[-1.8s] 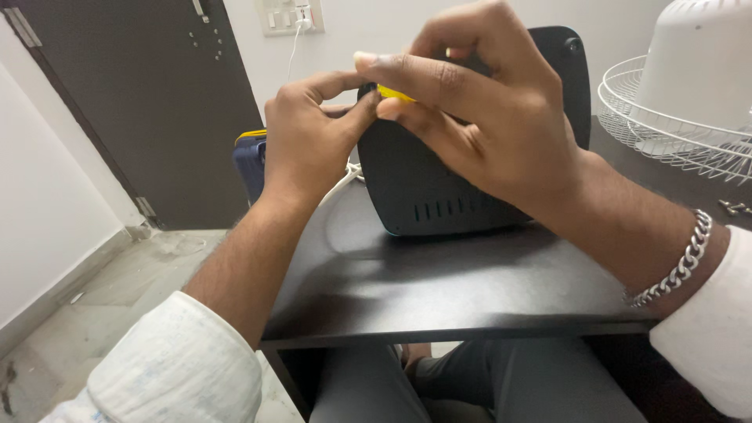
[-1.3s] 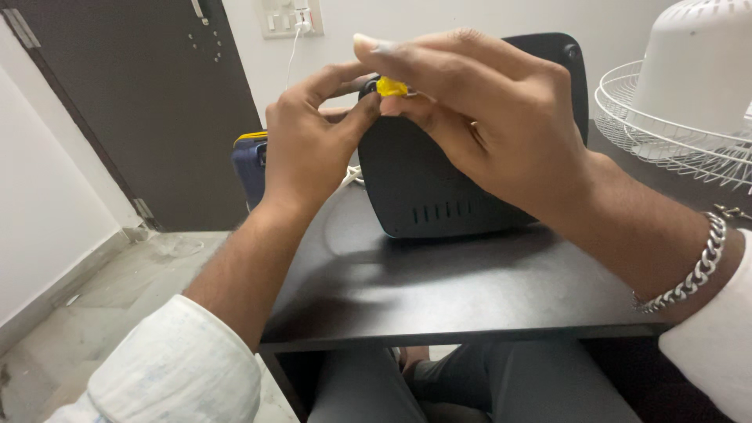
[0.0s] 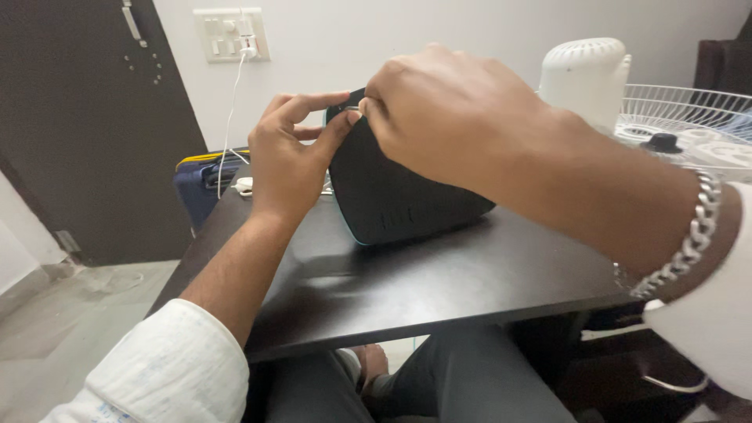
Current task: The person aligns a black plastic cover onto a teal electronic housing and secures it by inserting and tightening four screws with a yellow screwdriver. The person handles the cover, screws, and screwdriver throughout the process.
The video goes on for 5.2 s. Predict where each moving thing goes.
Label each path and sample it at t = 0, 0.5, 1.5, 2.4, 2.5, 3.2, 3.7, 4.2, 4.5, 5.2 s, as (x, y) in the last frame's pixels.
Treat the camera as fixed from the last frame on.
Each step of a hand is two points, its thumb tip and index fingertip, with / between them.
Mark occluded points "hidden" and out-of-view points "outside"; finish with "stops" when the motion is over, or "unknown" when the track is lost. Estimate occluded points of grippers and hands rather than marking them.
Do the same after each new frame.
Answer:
yellow screwdriver: (357, 108) (392, 113) (388, 126) (387, 115) (387, 117) (381, 117) (383, 110) (391, 97) (382, 104) (385, 120)
left hand: (356, 111)/(346, 93) (369, 135)/(336, 83) (360, 146)/(335, 93) (364, 148)/(337, 94) (365, 147)/(338, 93) (368, 146)/(340, 92) (371, 147)/(342, 94) (372, 143)/(343, 91) (375, 142)/(346, 91) (376, 148)/(345, 93)
right hand: (381, 105)/(387, 113) (397, 123)/(397, 105) (392, 135)/(377, 112) (393, 136)/(375, 107) (393, 135)/(374, 106) (387, 130)/(376, 111) (391, 123)/(393, 111) (384, 114)/(393, 89) (379, 114)/(390, 104) (382, 128)/(396, 104)

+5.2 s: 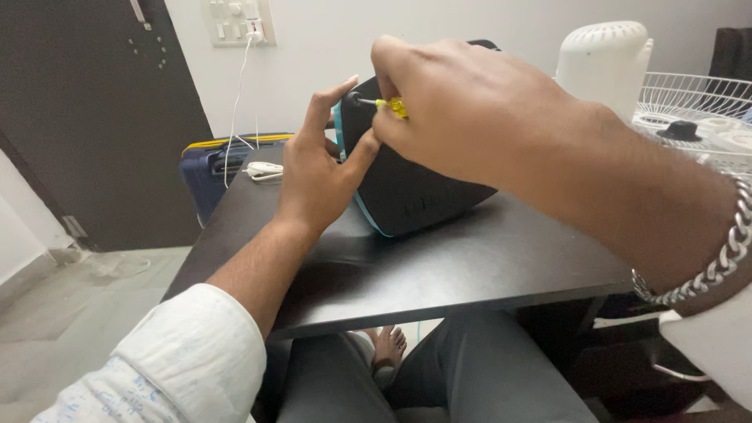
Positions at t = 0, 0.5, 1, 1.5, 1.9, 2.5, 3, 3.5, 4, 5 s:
yellow screwdriver: (391, 106) (386, 103) (437, 120) (579, 134) (670, 130) outside (750, 175) (678, 122) (498, 75) (413, 166)
teal housing with black cover: (419, 150) (428, 141) (423, 140) (397, 147) (408, 144) (369, 145) stops
black rubber foot with screw: (353, 99) (355, 99) (345, 97) (321, 92) (336, 94) (367, 96) stops
black rubber foot with screw: hidden hidden hidden (690, 223) (690, 223) (690, 223) (645, 202) (626, 204) (471, 139) (356, 175)
left hand: (381, 135)/(350, 78) (382, 135)/(352, 79) (368, 129)/(344, 78) (327, 107)/(313, 80) (343, 86)/(334, 71) (655, 173)/(656, 168) (683, 204)/(663, 199) (642, 206)/(641, 196) (477, 146)/(471, 136) (359, 181)/(357, 166)
right hand: (388, 114)/(403, 89) (394, 104)/(405, 105) (430, 103)/(424, 135) (566, 121)/(553, 137) (663, 123)/(644, 130) (744, 168)/(737, 181) (715, 179)/(715, 188) (662, 134)/(652, 138) (488, 89)/(468, 99) (373, 189)/(368, 166)

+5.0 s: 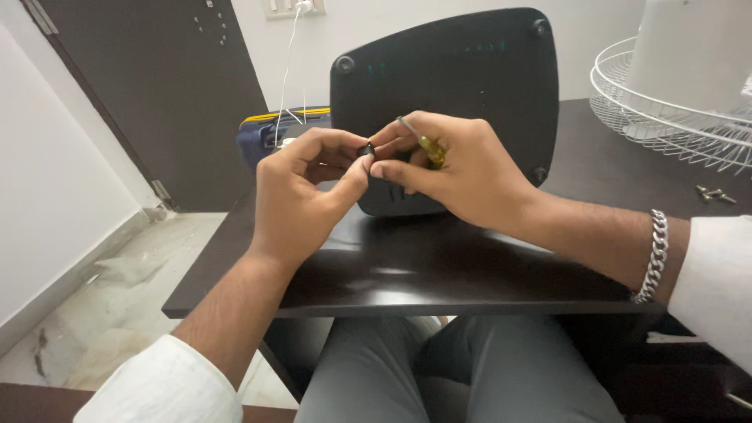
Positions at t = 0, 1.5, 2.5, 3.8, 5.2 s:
yellow screwdriver: (428, 143) (423, 179) (423, 170) (430, 167) (449, 203)
black rubber foot with screw: (367, 153) (388, 195) stops
left hand: (366, 161)/(365, 144) (362, 157)/(347, 131) (369, 164)/(342, 109) (387, 208)/(392, 155) (398, 211)/(394, 185)
right hand: (380, 170)/(377, 144) (393, 205)/(387, 184) (396, 199)/(394, 190) (397, 195)/(410, 194) (445, 218)/(440, 195)

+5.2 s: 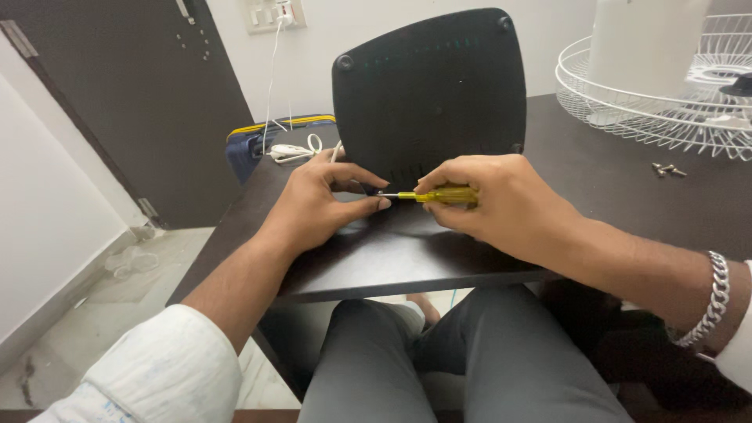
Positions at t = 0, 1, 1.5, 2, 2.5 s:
yellow screwdriver: (432, 196) (436, 199) (439, 198) (427, 192) (407, 197)
right hand: (430, 211)/(424, 189) (430, 213)/(440, 195) (434, 210)/(443, 192) (419, 203)/(424, 178) (391, 217)/(395, 195)

